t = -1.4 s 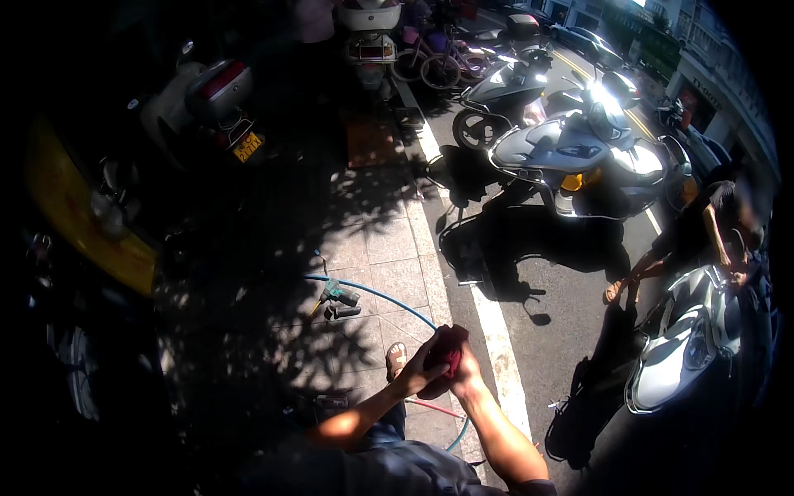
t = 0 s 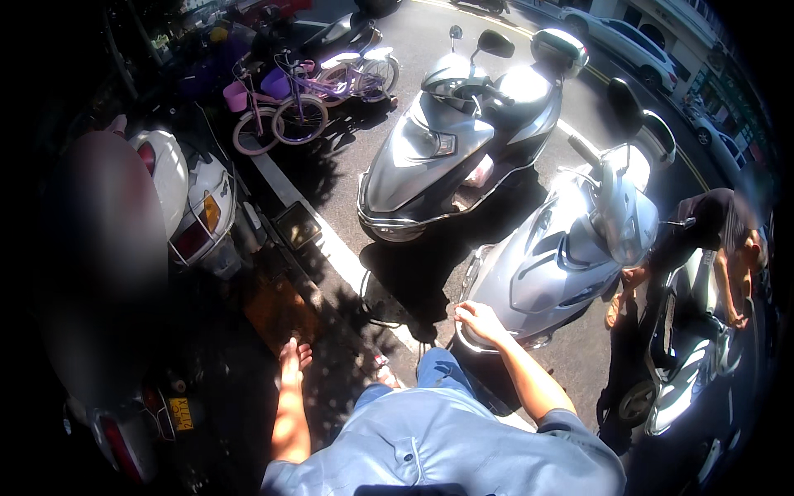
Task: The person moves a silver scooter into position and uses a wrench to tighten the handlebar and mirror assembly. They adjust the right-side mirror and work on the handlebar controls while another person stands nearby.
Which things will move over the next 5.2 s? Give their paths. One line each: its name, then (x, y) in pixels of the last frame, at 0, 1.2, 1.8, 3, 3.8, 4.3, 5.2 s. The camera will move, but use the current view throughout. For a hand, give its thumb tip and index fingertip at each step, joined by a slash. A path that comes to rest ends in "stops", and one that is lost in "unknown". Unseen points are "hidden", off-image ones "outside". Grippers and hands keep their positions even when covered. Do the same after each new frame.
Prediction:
silver scooter with black seat and top box: (462, 134) (474, 112) (468, 111) (423, 139) (446, 134) (483, 113) (532, 80)
left hand: (292, 339)/(297, 340) (425, 52)/(416, 54) (432, 42)/(437, 49) (350, 69)/(356, 80) (385, 56)/(390, 65) (422, 37)/(425, 45) (485, 19)/(487, 26)
right hand: (459, 311)/(457, 310) (546, 120)/(540, 127) (536, 112)/(539, 128) (483, 144)/(485, 158) (509, 137)/(509, 149) (527, 108)/(528, 120) (562, 75)/(563, 84)

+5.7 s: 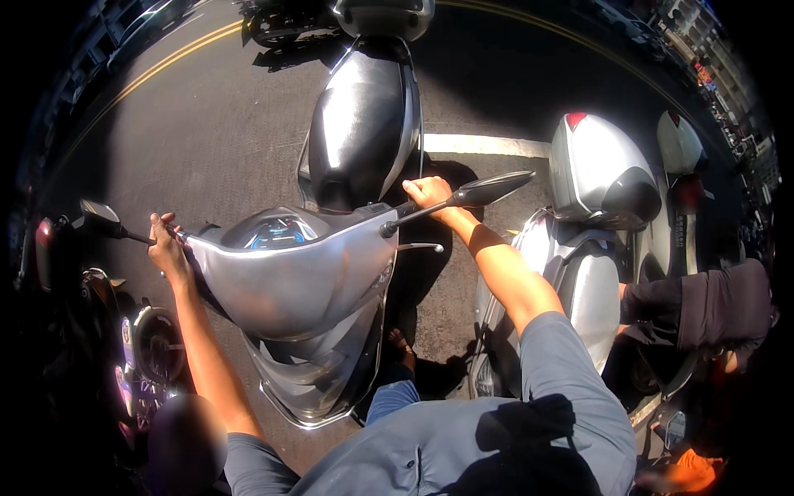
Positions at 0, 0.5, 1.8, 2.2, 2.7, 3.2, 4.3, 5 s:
silver scooter with black seat and top box: (340, 217) (357, 116) (405, 45) (423, 51) (426, 29) (434, 32) (430, 20) (433, 9)
left hand: (153, 218)/(171, 216) (191, 120)/(201, 127) (280, 39)/(280, 45) (303, 46)/(306, 49) (316, 13)/(318, 19) (327, 17)/(328, 21) (332, 2)/(333, 7) outside
right hand: (404, 183)/(415, 198) (388, 101)/(395, 112) (410, 53)/(413, 61) (429, 60)/(430, 66) (431, 43)/(433, 50) (436, 42)/(438, 49) (428, 29)/(429, 35) (436, 20)/(436, 25)

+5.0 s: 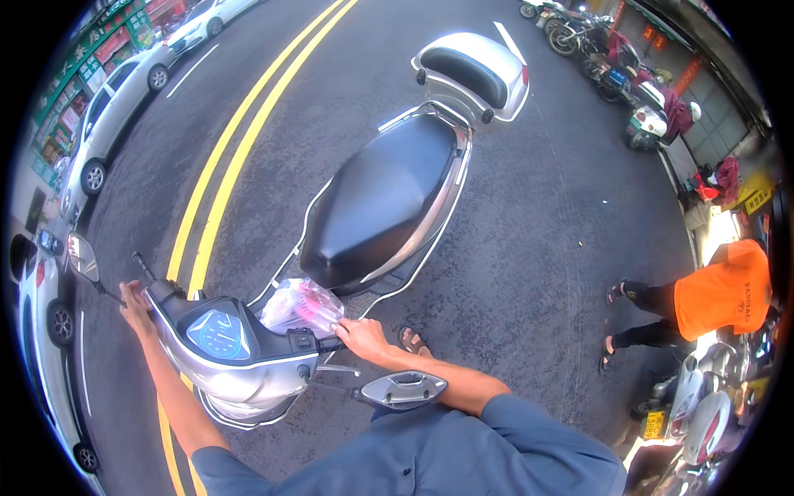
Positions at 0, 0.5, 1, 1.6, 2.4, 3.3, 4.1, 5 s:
silver scooter with black seat and top box: (347, 254) (350, 239) (321, 258) (318, 246) (367, 203) (365, 196) (348, 199) (314, 205)
left hand: (121, 284)/(135, 282) (122, 251)/(137, 249) (181, 356)/(164, 347) (289, 330)/(301, 317) (269, 296)/(282, 304) (247, 257)/(259, 265) (224, 219)/(220, 230) (181, 262)/(175, 268)
right hand: (336, 328)/(342, 329) (326, 313)/(335, 318) (307, 328)/(316, 332) (301, 319)/(303, 319) (480, 140)/(499, 148) (518, 169)/(529, 160) (528, 177)/(532, 171) (515, 191)/(523, 181)

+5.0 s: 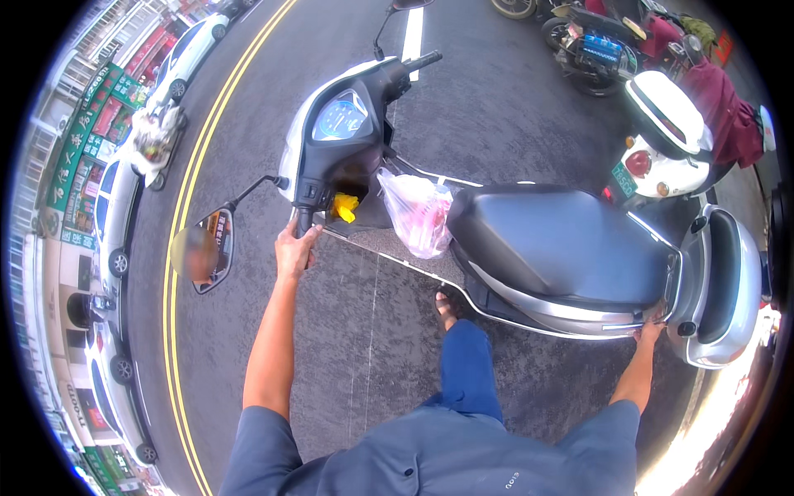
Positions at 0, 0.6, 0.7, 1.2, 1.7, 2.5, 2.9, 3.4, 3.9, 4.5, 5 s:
silver scooter with black seat and top box: (496, 236) (488, 232) (487, 233) (482, 228) (354, 175) (316, 172) outside stops
left hand: (319, 225)/(307, 220) (311, 238)/(292, 235) (314, 245)/(295, 241) (317, 269)/(298, 263) (320, 258)/(301, 253) (316, 269)/(295, 267) (396, 373)/(396, 374) (475, 470)/(476, 464) (463, 484)/(462, 475) (399, 447)/(399, 438) (380, 484)/(379, 476)
right hand: (648, 316)/(659, 311) (634, 315)/(642, 314) (634, 319)/(640, 317) (619, 332)/(629, 319) (442, 138)/(434, 107) (413, 117)/(395, 97) (372, 268)/(359, 259) (307, 350)/(312, 346) (280, 433)/(282, 429) outside outside

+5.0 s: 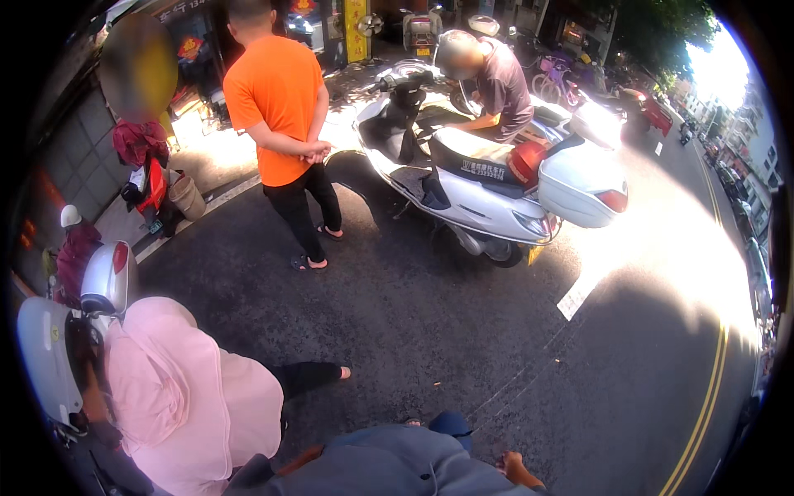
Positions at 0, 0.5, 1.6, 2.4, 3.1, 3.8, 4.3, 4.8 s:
black rear-view mirror with stem: hidden (467, 111) (487, 95) (415, 39) (418, 50) (411, 56) (404, 42) (407, 49)
left hand: (329, 441)/(328, 444) (362, 291)/(363, 295) (388, 92)/(380, 83) (390, 86)/(388, 76) (392, 67)/(395, 68) (386, 67)/(391, 70) (380, 71)/(383, 75) (391, 71)/(396, 71)
right hand: (502, 452)/(498, 453) (497, 281)/(497, 284) (507, 109)/(509, 102) (422, 54)/(422, 58) (422, 62)/(417, 65) (404, 66)/(405, 69) (407, 59)/(407, 62) (399, 62)/(401, 64)

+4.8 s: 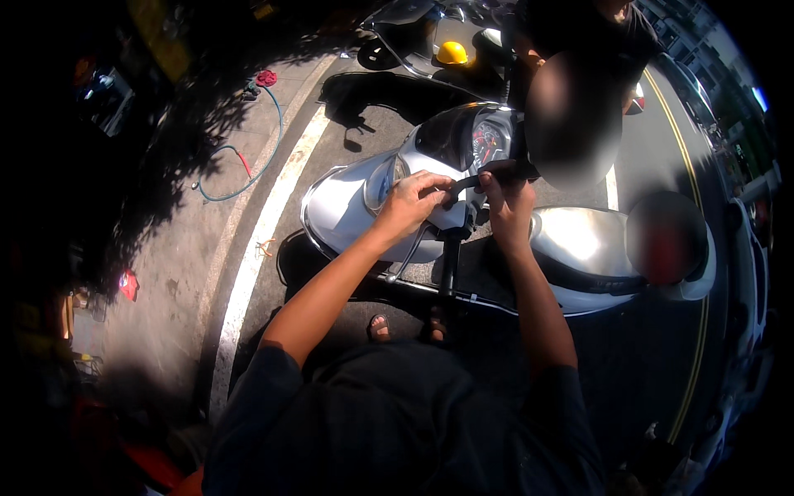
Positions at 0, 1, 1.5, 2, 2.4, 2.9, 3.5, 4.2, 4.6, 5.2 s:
black rear-view mirror with stem: (546, 155) (390, 94) (507, 82) (546, 112) (569, 196) (318, 128) (458, 57) (494, 79) (354, 122) (305, 166)
left hand: (445, 194)/(451, 183) (452, 199)/(451, 189) (460, 199)/(460, 191) (452, 205)/(458, 190) (454, 199)/(463, 189) (436, 199)/(437, 187) (450, 186)/(451, 175) (432, 192)/(439, 185) (371, 171)/(362, 161) (420, 189)/(417, 169)
right hand: (482, 176)/(486, 174) (420, 167)/(435, 150) (464, 167)/(461, 159) (472, 178)/(468, 170) (465, 206)/(468, 190) (405, 182)/(418, 161) (430, 141)/(435, 131) (458, 183)/(463, 169) (439, 214)/(441, 200) (397, 179)/(397, 174)

